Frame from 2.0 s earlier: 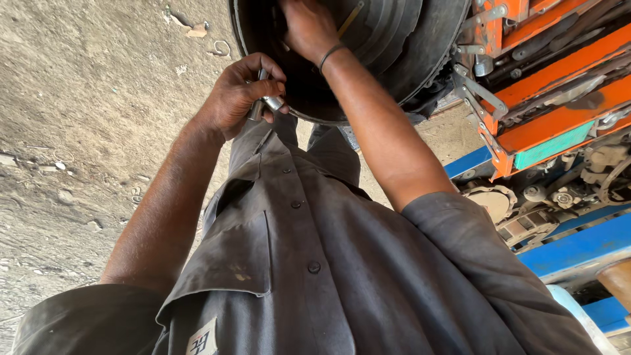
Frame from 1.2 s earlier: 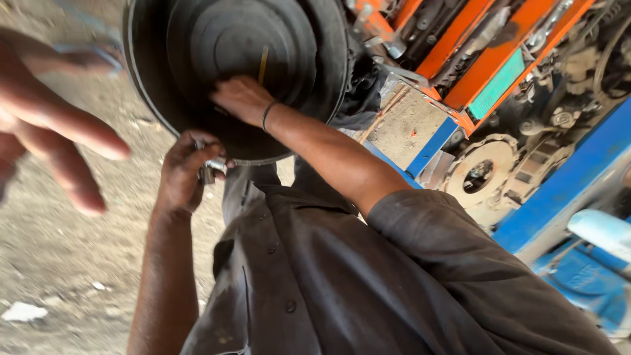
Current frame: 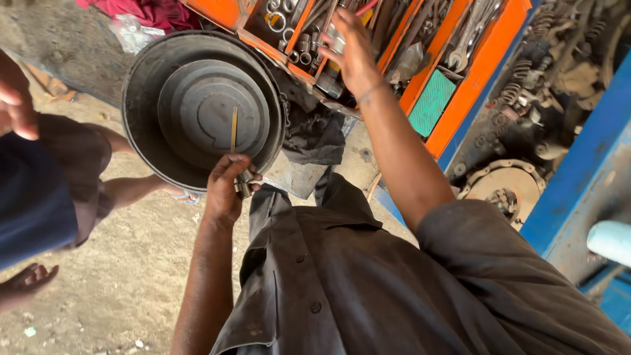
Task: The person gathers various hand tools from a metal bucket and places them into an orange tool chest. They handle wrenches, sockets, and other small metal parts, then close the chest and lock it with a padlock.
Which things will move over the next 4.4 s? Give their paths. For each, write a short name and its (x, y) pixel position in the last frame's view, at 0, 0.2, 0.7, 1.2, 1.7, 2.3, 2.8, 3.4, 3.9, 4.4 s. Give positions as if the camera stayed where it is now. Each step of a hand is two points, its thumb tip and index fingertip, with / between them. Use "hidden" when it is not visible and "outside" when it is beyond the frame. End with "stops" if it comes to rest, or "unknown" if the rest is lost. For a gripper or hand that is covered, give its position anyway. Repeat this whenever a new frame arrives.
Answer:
bunch of steel sockets: (245, 181) (250, 177) (299, 103) (313, 43) (314, 16) hidden hidden hidden hidden hidden
small chrome sockets: (335, 41) (314, 40) hidden hidden hidden hidden hidden hidden hidden hidden
yellow hacksaw blade: (234, 128) (234, 128) (234, 128) (234, 128) (234, 128) (234, 128) (234, 128) (288, 124) (340, 119) (466, 57)
left hand: (243, 159)/(246, 158) (249, 155)/(253, 153) (288, 79)/(297, 77) (257, 120)/(265, 116) (199, 178)/(207, 176) (201, 196)/(205, 194) (185, 187)/(186, 191) (214, 135)/(209, 137) (314, 156)/(311, 153) (286, 188)/(282, 186)
right hand: (335, 20)/(336, 19) (326, 18)/(320, 15) (299, 72)/(286, 72) (308, 22)/(307, 15) (309, 21)/(311, 5) outside (296, 1)/outside (336, 156)/(337, 153) (321, 148)/(316, 138) (451, 58)/(442, 57)

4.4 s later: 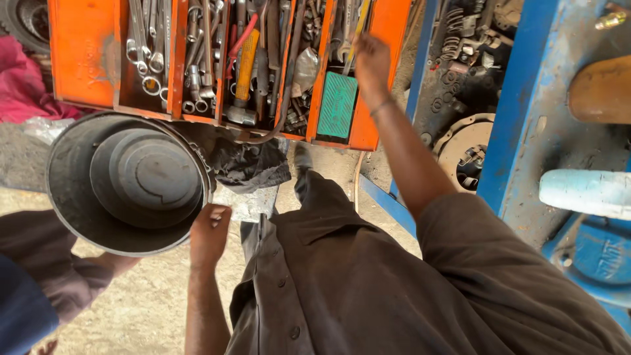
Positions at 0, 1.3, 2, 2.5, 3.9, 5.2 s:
large orange cantilever toolbox: (232, 64) (244, 85) (170, 133) (92, 177) (34, 143) (76, 164)
left hand: (230, 209)/(228, 208) (228, 247)/(230, 248) (230, 195)/(226, 192) (224, 188)/(203, 173) (223, 198)/(211, 182) (73, 135)/(65, 138)
right hand: (353, 37)/(346, 38) (312, 90)/(317, 73) (325, 115)/(332, 123) (289, 124)/(306, 144) (234, 120)/(243, 130) (273, 48)/(285, 60)

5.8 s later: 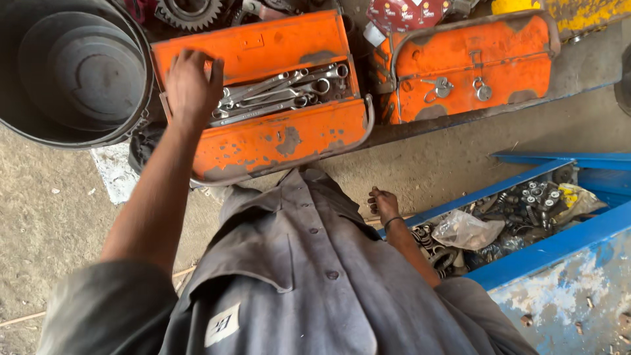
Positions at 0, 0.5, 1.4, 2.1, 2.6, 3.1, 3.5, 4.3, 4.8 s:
large orange cantilever toolbox: (266, 99) (229, 93) (273, 129) (272, 133) (265, 136) stops
round silver padlock: (442, 89) (442, 89) (442, 89) (442, 89) (449, 97) (447, 117) (308, 158) (273, 171) (266, 170)
left hand: (221, 61)/(210, 60) (188, 22)/(161, 7) (274, 171)/(260, 121) (268, 165)/(258, 120) (279, 145)/(254, 121) (265, 140)/(249, 122) (312, 151)/(302, 132) (280, 161)/(276, 152) (276, 153)/(268, 153)
right hand: (373, 187)/(369, 195) (377, 200)/(373, 205) (318, 96)/(318, 90) (278, 123)/(282, 100) (439, 86)/(452, 87) (429, 106)/(439, 109) (319, 133)/(312, 135) (290, 137)/(296, 143) (287, 136)/(302, 147)

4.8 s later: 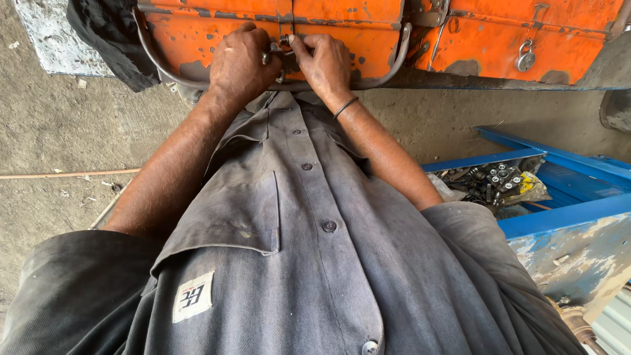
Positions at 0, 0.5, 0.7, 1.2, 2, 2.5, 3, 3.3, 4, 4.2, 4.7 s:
round silver padlock: (270, 57) (285, 64) (288, 64) (284, 57) (282, 59) (284, 70) (275, 62) (256, 65) (193, 59) stops
small padlock key: (280, 76) hidden hidden hidden hidden hidden hidden (278, 55) (298, 83) (293, 99) (266, 125)
black rag: (110, 41) (110, 41) (110, 41) (110, 41) (110, 41) (110, 41) (110, 41) (110, 41) (70, 43) (95, 49) (95, 19)
left hand: (275, 57)/(264, 55) (289, 77)/(272, 53) (291, 79)/(270, 53) (289, 71)/(272, 49) (293, 76)/(269, 49) (293, 78)/(272, 48) (288, 75)/(266, 49) (279, 80)/(257, 52) (109, 74)/(87, 40) (115, 71)/(114, 52) (102, 51)/(75, 9)
right hand: (290, 37)/(304, 57) (289, 50)/(295, 70) (286, 46)/(292, 67) (282, 65)/(303, 61) (286, 62)/(305, 61) (291, 64)/(290, 63) (280, 62)/(296, 62) (273, 57)/(284, 56) (298, 67)/(295, 56) (291, 85)/(288, 76) (266, 108)/(259, 105)

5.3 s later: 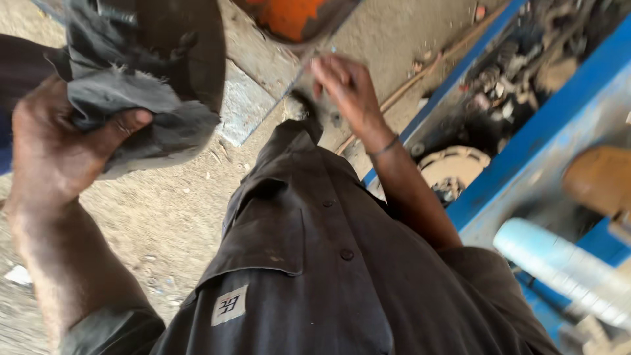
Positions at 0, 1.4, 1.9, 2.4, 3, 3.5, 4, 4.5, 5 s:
black bucket: (148, 79) (416, 90) (392, 46) (392, 46) (392, 46) hidden hidden hidden hidden
small padlock key: hidden hidden hidden (359, 127) hidden hidden hidden outside hidden
black rag: (138, 104) hidden (450, 12) outside (174, 164) (180, 102) (178, 96) (138, 123) (100, 152)
right hand: (317, 64)/(312, 75) (387, 124)/(378, 121) (339, 114)/(334, 117) (365, 125)/(361, 116) (365, 115)/(359, 110) (396, 129)/(390, 128) (404, 74)/(399, 74) outside (187, 121)/(162, 137)

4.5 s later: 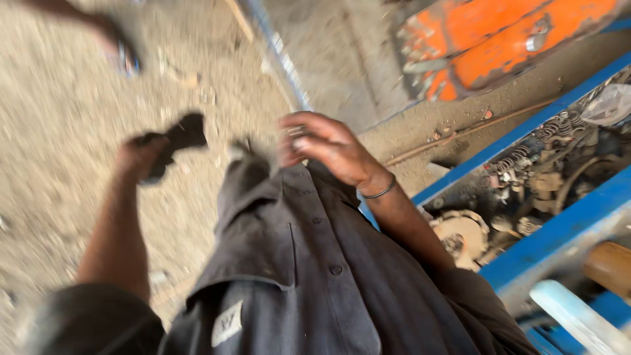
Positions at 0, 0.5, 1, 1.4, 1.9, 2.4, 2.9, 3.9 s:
black rag: (173, 143) (132, 148) (139, 172) (110, 174) (105, 147) (112, 133) (115, 134) (130, 36)
left hand: (163, 139)/(161, 138) (124, 141)/(111, 134) (132, 176)/(136, 174) (89, 169)/(103, 168) (76, 151)/(87, 149) (88, 140)/(95, 137) (92, 135)/(95, 132) (120, 13)/(105, 19)
right hand: (304, 145)/(286, 127) (210, 207)/(185, 210) outside outside outside outside outside outside

